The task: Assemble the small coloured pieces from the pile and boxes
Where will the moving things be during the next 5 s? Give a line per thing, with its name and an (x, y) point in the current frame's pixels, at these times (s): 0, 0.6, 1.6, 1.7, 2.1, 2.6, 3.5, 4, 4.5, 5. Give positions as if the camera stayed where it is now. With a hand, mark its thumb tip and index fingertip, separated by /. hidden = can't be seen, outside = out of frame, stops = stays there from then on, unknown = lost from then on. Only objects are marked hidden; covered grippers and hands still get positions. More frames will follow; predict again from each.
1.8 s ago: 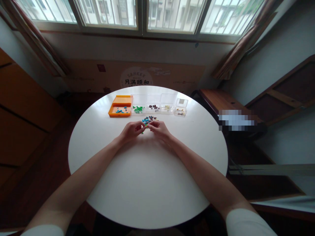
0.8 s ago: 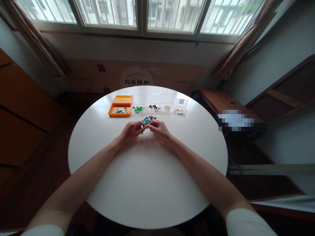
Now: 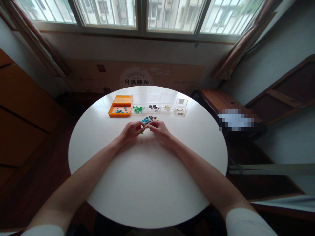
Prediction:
small cream piece: (147, 127) (147, 126) (182, 111) (181, 111) hidden hidden hidden hidden hidden hidden
small yellowish piece: hidden hidden hidden hidden hidden hidden (150, 127) (149, 123) (145, 124) (144, 124)
right hand: (146, 126)/(147, 127) (146, 125)/(147, 127) (183, 108)/(183, 108) (182, 108)/(181, 108) (158, 116)/(156, 114) (158, 120)/(155, 119) (151, 127)/(148, 126) (148, 123)/(147, 123) (146, 123)/(145, 121) (145, 124)/(144, 122)

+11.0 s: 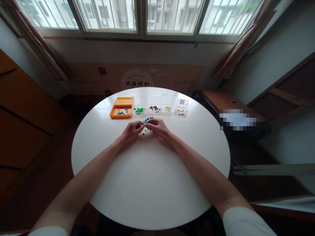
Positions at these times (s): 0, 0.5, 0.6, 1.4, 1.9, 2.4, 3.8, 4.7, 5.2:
small yellowish piece: (145, 125) (145, 125) (145, 125) (145, 125) (145, 125) (149, 117) hidden hidden hidden
left hand: (146, 126)/(145, 128) (146, 126)/(145, 127) (146, 126)/(145, 127) (146, 127)/(145, 125) (146, 127)/(145, 125) (140, 120)/(139, 120) (142, 122)/(142, 122) (142, 122)/(142, 122) (146, 128)/(146, 125)
right hand: (146, 124)/(146, 125) (146, 124)/(146, 125) (146, 124)/(146, 125) (145, 125)/(147, 125) (145, 125)/(147, 124) (147, 119)/(149, 118) (153, 126)/(150, 126) (152, 127)/(149, 127) (147, 126)/(147, 127)

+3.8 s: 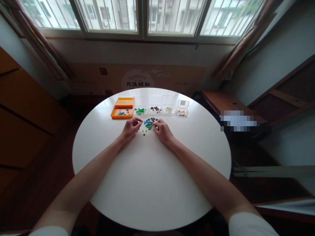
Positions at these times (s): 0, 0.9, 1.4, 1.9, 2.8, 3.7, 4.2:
left hand: (143, 123)/(142, 123) (143, 123)/(142, 123) (147, 128)/(147, 126) (147, 129)/(148, 127) stops

